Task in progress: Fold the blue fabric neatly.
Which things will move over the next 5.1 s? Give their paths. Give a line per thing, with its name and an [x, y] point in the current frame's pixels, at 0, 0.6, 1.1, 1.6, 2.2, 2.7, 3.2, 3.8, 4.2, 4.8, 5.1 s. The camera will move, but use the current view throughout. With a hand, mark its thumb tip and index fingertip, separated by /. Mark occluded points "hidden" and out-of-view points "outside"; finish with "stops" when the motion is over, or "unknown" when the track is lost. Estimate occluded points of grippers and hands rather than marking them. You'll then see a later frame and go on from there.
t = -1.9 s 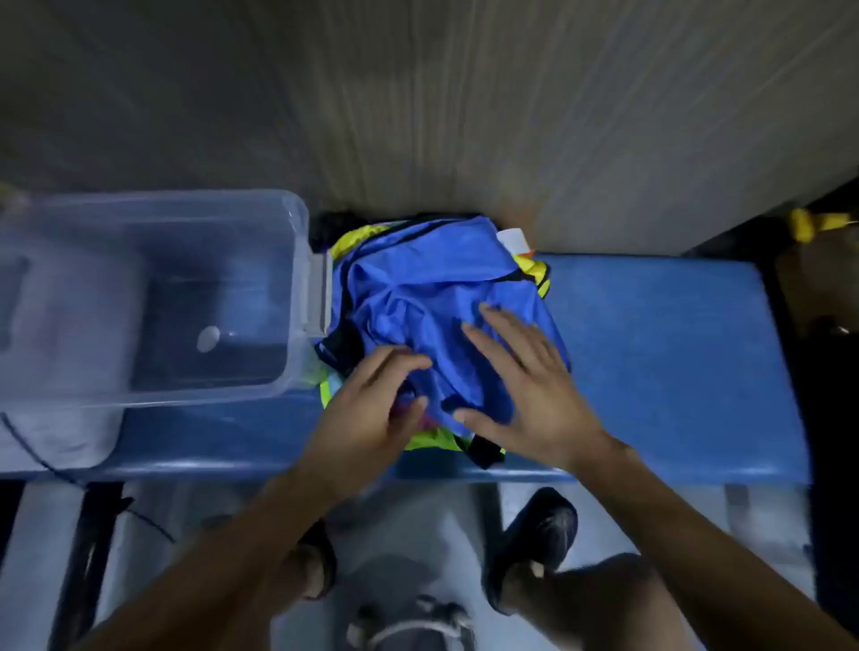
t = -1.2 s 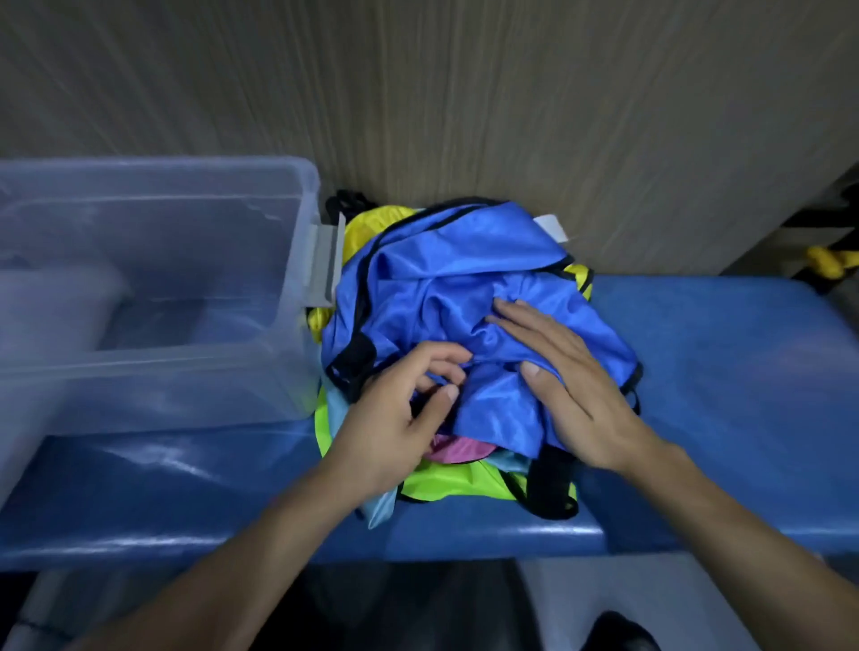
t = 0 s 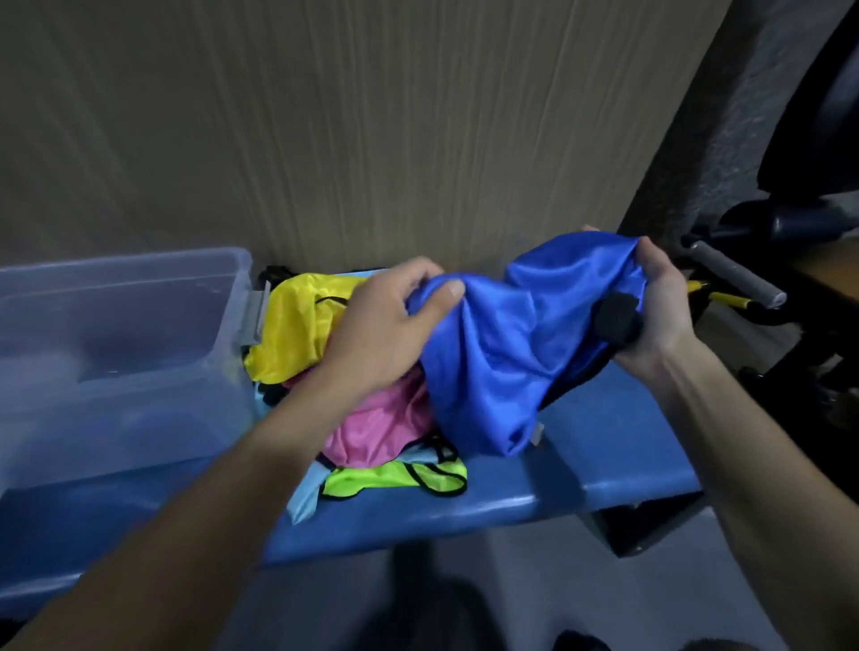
blue fabric vest with black trim: [523, 329] [502, 355] [633, 409] [537, 422] [522, 433] [532, 379] [529, 374] [497, 376] [517, 419] [487, 435] [493, 454]
left hand: [456, 288]/[444, 306] [466, 270]/[472, 270] [493, 222]/[505, 221] [432, 301]/[421, 283] [477, 480]/[432, 437] [451, 340]/[455, 334] [399, 339]/[395, 298] [596, 473]/[564, 389] [501, 367]/[495, 366] [472, 386]/[478, 371] [493, 404]/[496, 371]
right hand: [631, 237]/[581, 236] [490, 406]/[501, 374] [708, 222]/[696, 282] [570, 310]/[593, 304] [548, 426]/[575, 395] [575, 345]/[580, 311] [627, 407]/[666, 404] [572, 376]/[558, 365] [595, 372]/[597, 330] [521, 392]/[539, 390] [511, 395]/[529, 387]

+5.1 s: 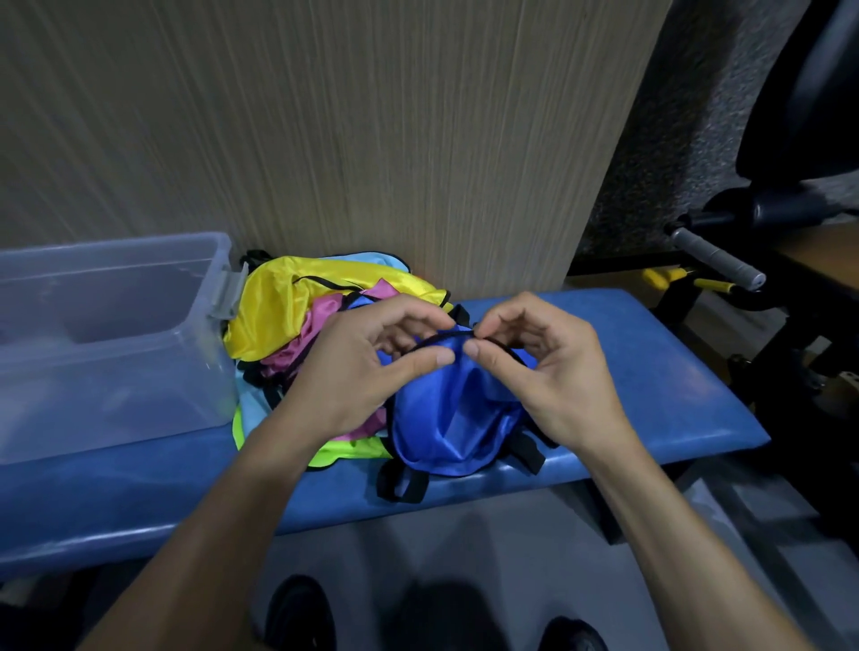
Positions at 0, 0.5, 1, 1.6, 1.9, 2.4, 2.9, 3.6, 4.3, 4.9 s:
blue fabric vest with black trim: [454, 409] [451, 408] [446, 410] [446, 386] [447, 320] [373, 287] [412, 316] [421, 337] [412, 365] [423, 377]
left hand: [449, 356]/[451, 325] [439, 350]/[447, 335] [435, 346]/[441, 338] [419, 308]/[426, 301] [341, 61]/[346, 43] outside outside [186, 71]/[191, 58] [152, 98]/[166, 96] [173, 137]/[185, 148]
right hand: [467, 348]/[483, 340] [464, 344]/[484, 340] [459, 360]/[477, 354] [481, 346]/[492, 366] [522, 272]/[537, 309] [615, 194]/[619, 229] [653, 166]/[646, 170] [661, 118]/[655, 114] [714, 119]/[679, 166] [664, 130]/[683, 158]

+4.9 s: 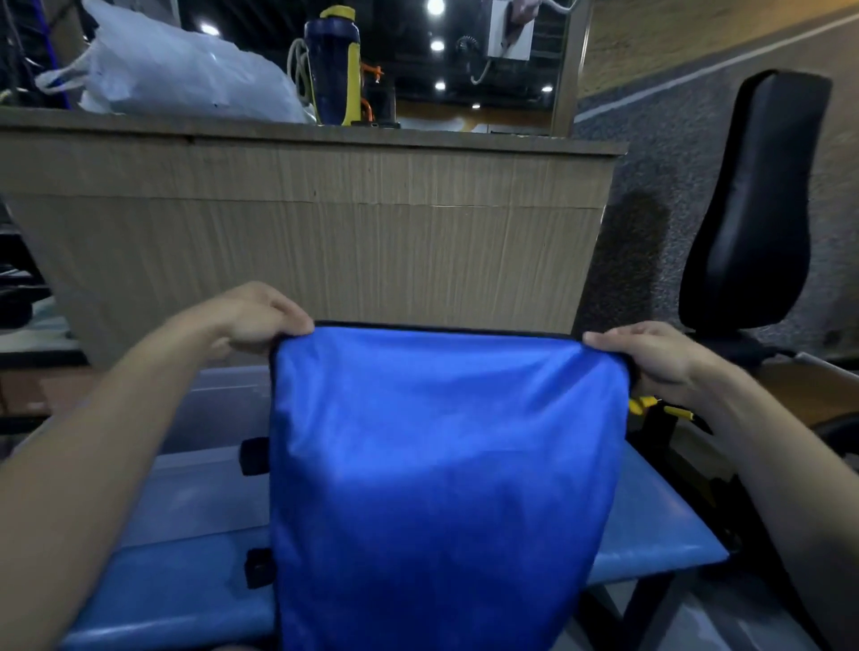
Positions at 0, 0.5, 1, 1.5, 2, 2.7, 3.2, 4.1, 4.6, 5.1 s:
blue fabric vest with black trim: [443, 483] [479, 519] [468, 543] [491, 502] [586, 484] [562, 493] [440, 493] [668, 501] [555, 412] [487, 477]
left hand: [308, 331]/[313, 336] [469, 334]/[481, 333] [472, 338]/[484, 343] [451, 343]/[460, 340] [510, 402]/[508, 372] [508, 405]/[474, 409] [510, 295]/[485, 304] [626, 337]/[594, 364] [462, 341]/[444, 373] [310, 471]/[295, 477]
right hand: [580, 339]/[593, 354] [487, 339]/[491, 344] [462, 357]/[491, 318] [536, 344]/[515, 310] [586, 307]/[529, 288] [601, 310]/[565, 295] [559, 388]/[556, 389] [727, 318]/[709, 315] [487, 306]/[478, 304] [366, 409]/[362, 395]

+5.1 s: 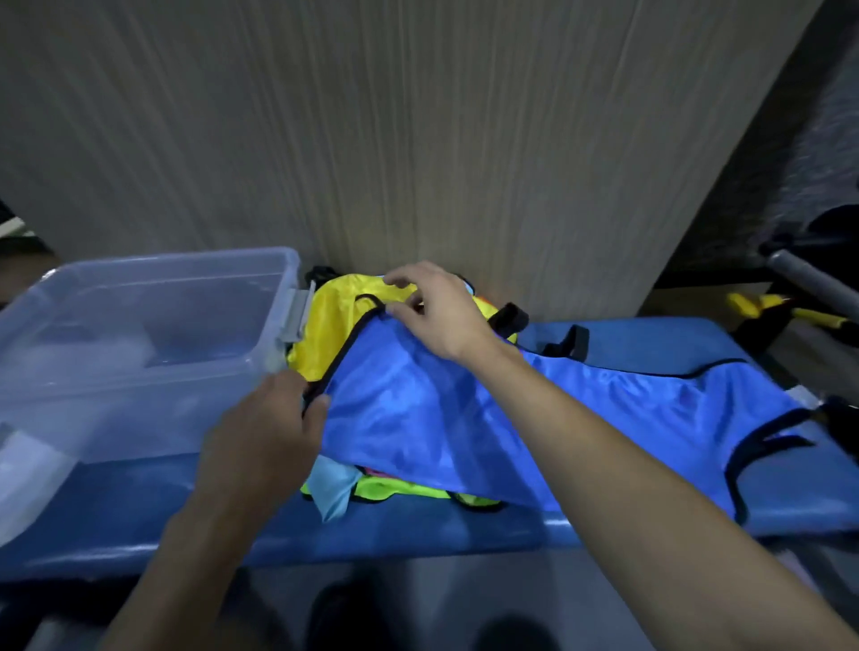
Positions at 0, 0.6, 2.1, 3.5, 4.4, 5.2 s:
blue fabric vest with black trim: [564, 409] [494, 395] [489, 394] [501, 410] [612, 458] [572, 460]
left hand: [316, 392]/[299, 398] [595, 465]/[578, 438] [595, 449]/[585, 418] [663, 455]/[660, 403] [687, 491]/[691, 440] [505, 398]/[505, 382]
right hand: [392, 309]/[387, 289] [792, 379]/[802, 410] [733, 415]/[788, 419] [758, 354]/[762, 357] [766, 339]/[779, 321] [537, 383]/[526, 368]

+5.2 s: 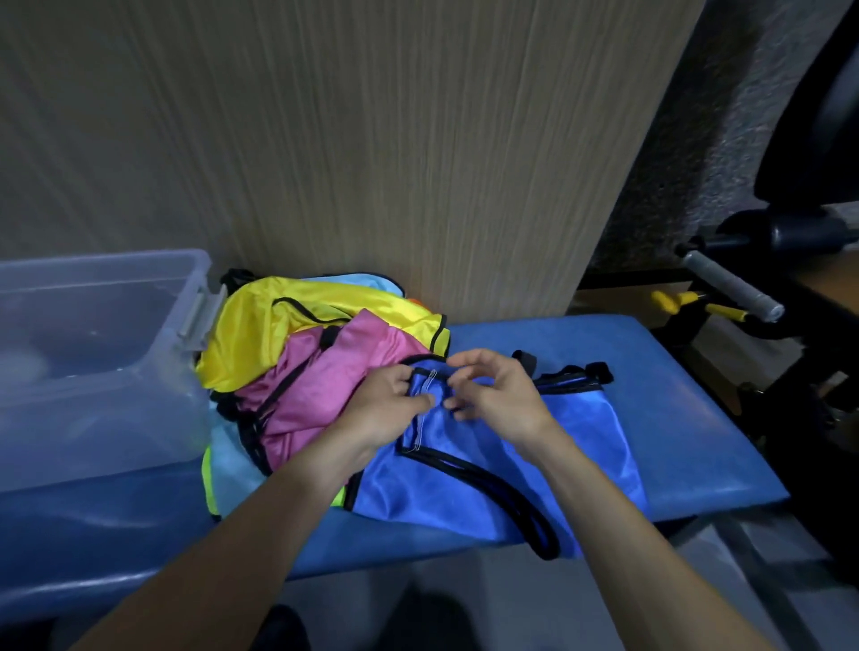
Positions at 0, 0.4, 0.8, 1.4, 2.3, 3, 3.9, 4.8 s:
blue fabric vest with black trim: [497, 459] [488, 456] [490, 458] [493, 444] [574, 458] [561, 454] [567, 453] [556, 448]
left hand: [432, 400]/[433, 384] [415, 376]/[431, 388] [433, 390]/[442, 382] [382, 373]/[400, 324] [551, 425]/[544, 398] [462, 368]/[452, 379] [579, 450]/[582, 404] [619, 482]/[617, 421]
right hand: [461, 384]/[450, 370] [435, 380]/[440, 377] [420, 375]/[430, 375] [584, 392]/[610, 399] [661, 388]/[682, 400] [664, 399]/[698, 438] [630, 361]/[640, 379] [628, 356]/[633, 364]

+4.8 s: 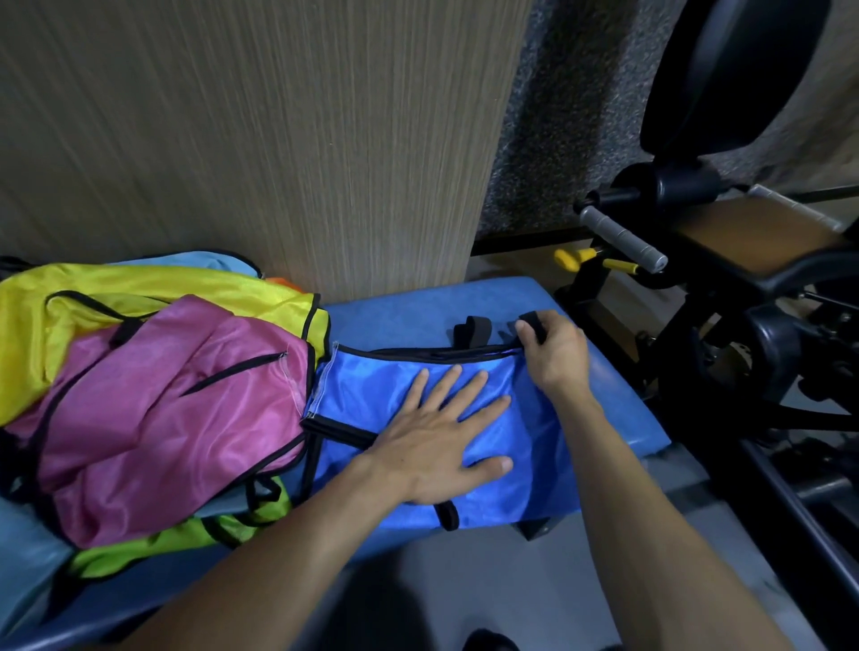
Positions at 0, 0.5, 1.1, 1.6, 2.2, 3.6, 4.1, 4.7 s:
blue fabric vest with black trim: [450, 430] [454, 434] [454, 420] [464, 420] [414, 425] [404, 429] [402, 430] [398, 409]
left hand: [508, 461]/[507, 394] [488, 471]/[486, 400] [463, 423]/[449, 367] [505, 441]/[480, 368] [355, 346]/[367, 360] [398, 540]/[391, 500] [377, 532]/[378, 501] [376, 481]/[381, 461]
right hand: [520, 322]/[527, 329] [528, 373]/[577, 394] [537, 369]/[578, 403] [541, 403]/[525, 394] [363, 411]/[377, 360] [469, 518]/[479, 492] [477, 527]/[481, 499] [467, 450]/[475, 455]

